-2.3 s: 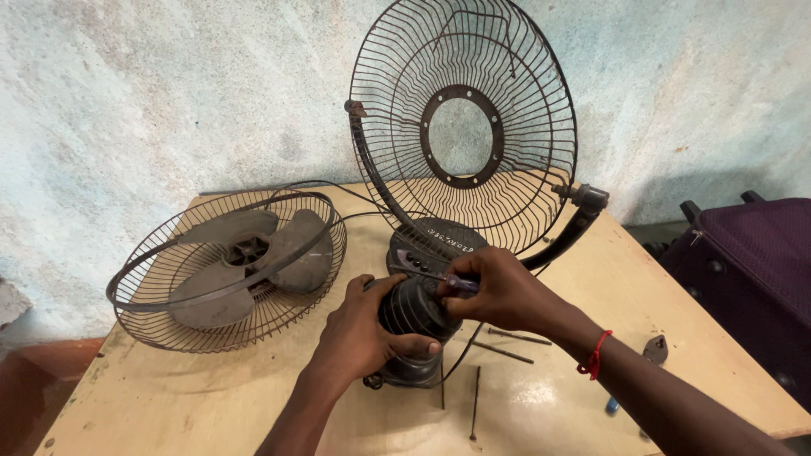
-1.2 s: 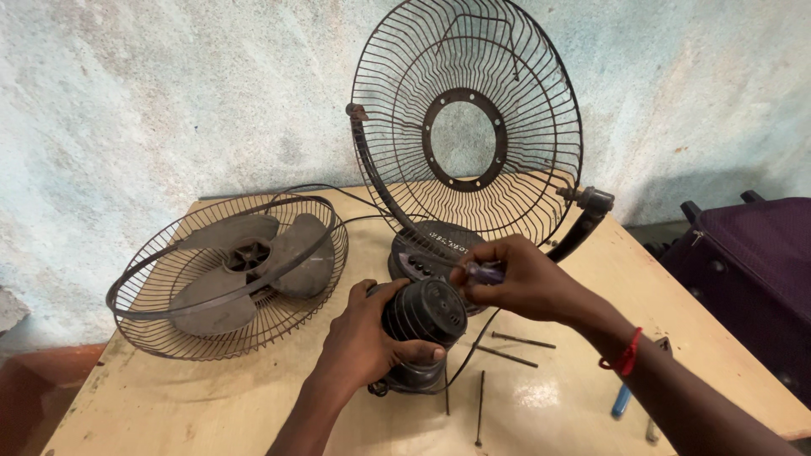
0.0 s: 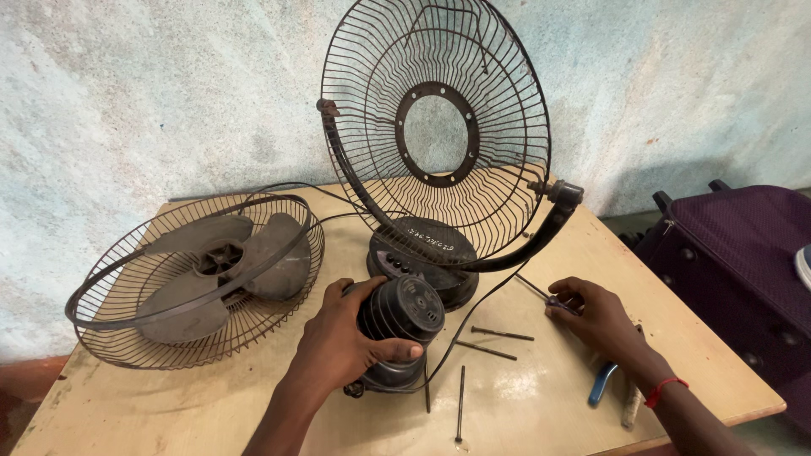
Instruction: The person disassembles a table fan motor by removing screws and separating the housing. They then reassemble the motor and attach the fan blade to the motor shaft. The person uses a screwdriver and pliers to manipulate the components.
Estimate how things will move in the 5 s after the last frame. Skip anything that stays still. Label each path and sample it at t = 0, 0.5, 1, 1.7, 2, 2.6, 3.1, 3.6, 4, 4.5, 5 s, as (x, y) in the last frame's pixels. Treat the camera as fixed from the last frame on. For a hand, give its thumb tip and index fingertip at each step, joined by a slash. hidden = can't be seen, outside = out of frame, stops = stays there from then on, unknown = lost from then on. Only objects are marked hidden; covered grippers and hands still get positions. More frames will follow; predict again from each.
black ribbed motor cover: (400, 318) (400, 319) (384, 314) (421, 281) (466, 288) (602, 311) (612, 278) (612, 284) (615, 284) (640, 269) (612, 278)
fan motor with wires: (388, 384) (387, 387) (377, 381) (375, 333) (387, 327) stops
left hand: (422, 361)/(376, 282) (416, 361)/(371, 283) (368, 321)/(338, 287) (373, 361)/(364, 294) (374, 356)/(362, 294) stops
right hand: (548, 310)/(552, 291) (502, 326)/(499, 301) (393, 337)/(413, 269) (450, 307)/(468, 238) (496, 322)/(520, 255) (610, 345)/(652, 309) (608, 312)/(673, 297) (608, 310)/(682, 277) (637, 277)/(708, 257) (630, 270)/(703, 238) (597, 297)/(679, 241)

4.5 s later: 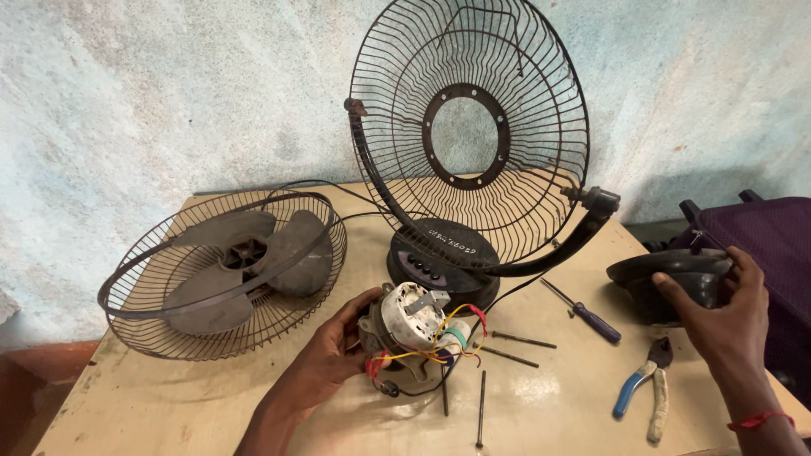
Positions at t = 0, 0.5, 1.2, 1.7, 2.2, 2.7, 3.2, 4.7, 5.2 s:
black ribbed motor cover: (672, 282) (642, 291) (636, 298) stops
long metal bolt: (509, 356) (509, 356) (509, 356) (509, 356) (509, 356) (493, 353) hidden (371, 314) (372, 285)
left hand: (390, 358)/(382, 294) (391, 360)/(383, 296) (388, 364)/(384, 299) (387, 365)/(383, 298) (387, 349)/(383, 297) (387, 346)/(383, 296) (389, 350)/(386, 298) (385, 343)/(376, 311) (383, 341)/(369, 312)
right hand: (659, 282)/(740, 251) (623, 309)/(713, 254) (641, 298)/(686, 285) (583, 309)/(591, 303) (518, 350)/(512, 337) (491, 357)/(488, 342) (506, 320)/(506, 310) (404, 300)/(409, 291) (391, 262)/(391, 254)

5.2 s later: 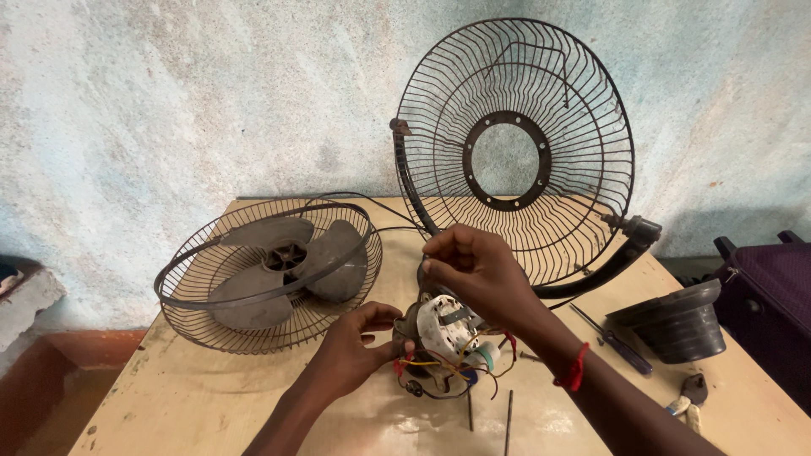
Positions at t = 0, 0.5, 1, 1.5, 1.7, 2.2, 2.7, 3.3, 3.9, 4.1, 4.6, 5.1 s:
fan motor with wires: (438, 341) (439, 337) (437, 335) (434, 351) (429, 355) (418, 356) (409, 346) (417, 346) (409, 345) stops
long metal bolt: (422, 286) (397, 290) hidden hidden hidden hidden hidden hidden (402, 294) (389, 317) (383, 324) (382, 330)
left hand: (413, 346)/(399, 318) (411, 334)/(407, 336) (403, 320)/(405, 320) (405, 325)/(410, 323) (400, 328)/(405, 327) (397, 376)/(395, 328) (380, 355)/(394, 310) (384, 349)/(388, 308) (384, 341)/(381, 318) (386, 339)/(385, 333) (388, 339)/(381, 335) (373, 345)/(377, 353)
right hand: (429, 270)/(429, 263) (399, 252)/(399, 246) (438, 277)/(434, 270) (444, 347)/(446, 304) (447, 371)/(446, 319) (434, 374)/(438, 323) (419, 386)/(442, 338) (462, 261)/(452, 259) (409, 272)/(417, 264) (394, 288)/(404, 286) (394, 303)/(403, 304) (390, 307)/(395, 306)

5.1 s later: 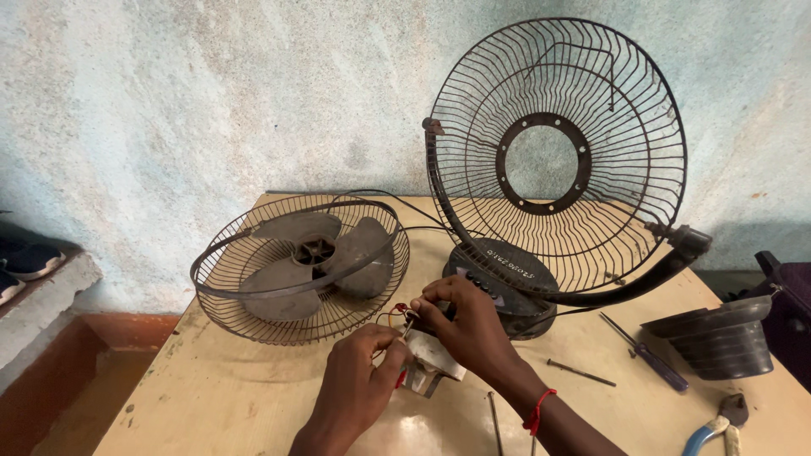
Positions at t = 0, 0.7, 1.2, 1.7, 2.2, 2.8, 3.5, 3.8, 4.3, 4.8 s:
left hand: (399, 344)/(401, 353) (399, 356)/(401, 367) (411, 362)/(406, 368) (415, 353)/(407, 355) (411, 354)/(408, 360) (404, 349)/(403, 356) (408, 337)/(400, 347) (401, 337)/(400, 343) (396, 336)/(395, 341) (403, 347)/(396, 344)
right hand: (416, 307)/(421, 306) (433, 287)/(435, 302) (434, 286)/(435, 303) (434, 286)/(434, 305) (442, 281)/(438, 302) (486, 305)/(485, 326) (495, 366)/(491, 360) (506, 370)/(505, 366) (510, 420)/(492, 414) (500, 426)/(488, 421)

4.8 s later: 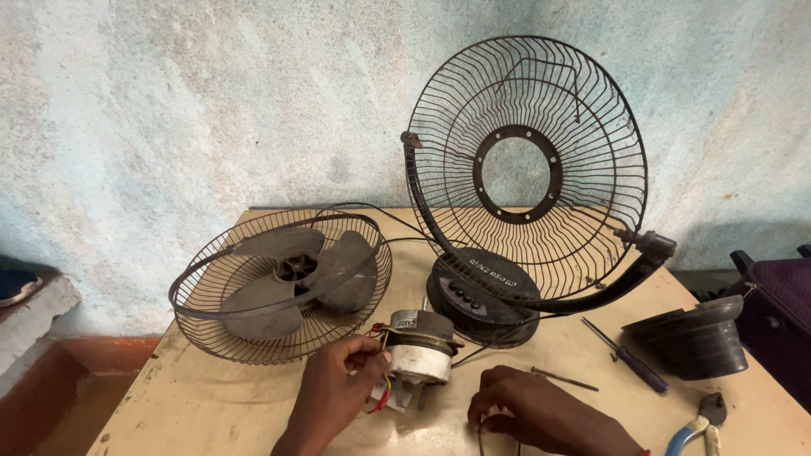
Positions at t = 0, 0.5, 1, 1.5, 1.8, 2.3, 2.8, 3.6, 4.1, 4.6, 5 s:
fan motor with wires: (419, 355) (417, 355) (416, 352) (416, 349) (417, 351) (418, 353) (416, 352) (416, 340) (401, 362) (399, 360) (413, 353)
long metal bolt: (384, 341) (394, 322) (404, 303) (414, 283) (421, 270) (389, 363) (387, 360) (385, 352) (392, 326) (398, 303) (407, 303)
left hand: (388, 358)/(382, 355) (393, 339)/(389, 316) (394, 339)/(395, 324) (383, 328)/(393, 326) (383, 332)/(385, 322) (374, 330)/(385, 323) (377, 332)/(385, 324) (379, 336)/(387, 327) (372, 354)/(387, 326) (387, 344)/(390, 325) (387, 334)/(391, 325)
right hand: (486, 432)/(474, 428) (475, 431)/(470, 425) (409, 318)/(405, 303) (426, 260)/(422, 265) (435, 297)/(433, 292) (403, 427)/(397, 419) (393, 420)/(389, 411) (387, 398)/(379, 388) (388, 344)/(392, 341) (390, 344)/(403, 327) (460, 335)/(468, 333)

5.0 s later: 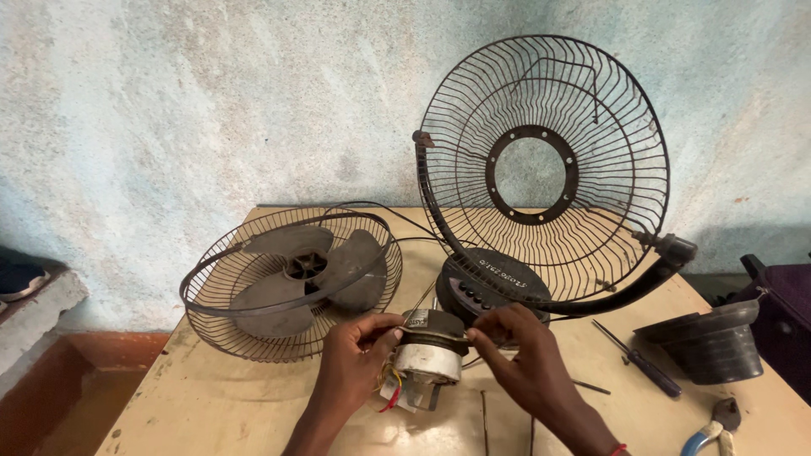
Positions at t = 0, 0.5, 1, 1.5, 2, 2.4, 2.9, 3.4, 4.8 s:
long metal bolt: (419, 303) (407, 298) (406, 297) (408, 304) (404, 310) (399, 311) (401, 316) (397, 324) hidden
left hand: (399, 334)/(404, 324) (398, 335)/(397, 323) (395, 335)/(399, 324) (398, 335)/(399, 321) (400, 338)/(400, 322) (402, 340)/(400, 323) (399, 342)/(391, 337) (399, 341)/(388, 335) (335, 372)/(342, 377)
right hand: (474, 336)/(481, 334) (482, 396)/(481, 385) (485, 393)/(484, 388) (481, 376)/(488, 378) (479, 381)/(479, 377) (479, 381)/(484, 382) (479, 384)/(485, 381) (477, 385)/(484, 384) (467, 376)/(470, 364)

